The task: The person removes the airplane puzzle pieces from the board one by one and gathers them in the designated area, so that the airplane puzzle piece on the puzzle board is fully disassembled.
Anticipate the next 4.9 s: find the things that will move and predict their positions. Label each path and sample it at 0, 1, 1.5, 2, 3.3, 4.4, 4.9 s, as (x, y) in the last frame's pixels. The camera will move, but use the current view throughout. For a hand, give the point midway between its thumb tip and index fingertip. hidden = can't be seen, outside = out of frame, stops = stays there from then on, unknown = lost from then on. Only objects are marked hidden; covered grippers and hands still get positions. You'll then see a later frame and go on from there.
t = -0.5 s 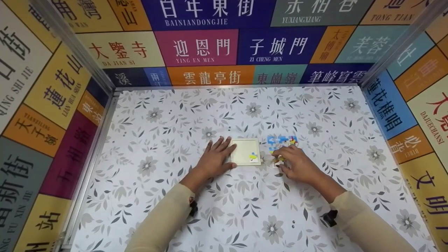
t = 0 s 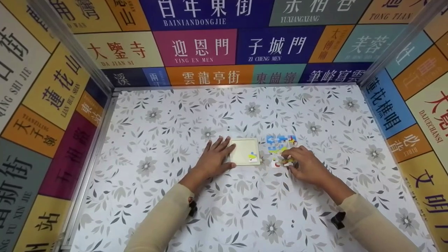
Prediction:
yellow-green and white puzzle piece: (253, 156) (253, 156) (253, 156) (253, 156) (252, 156) (262, 157) (282, 156)
right hand: (290, 157) (289, 162) (281, 161) (256, 155) (255, 159) (264, 154) (284, 154)

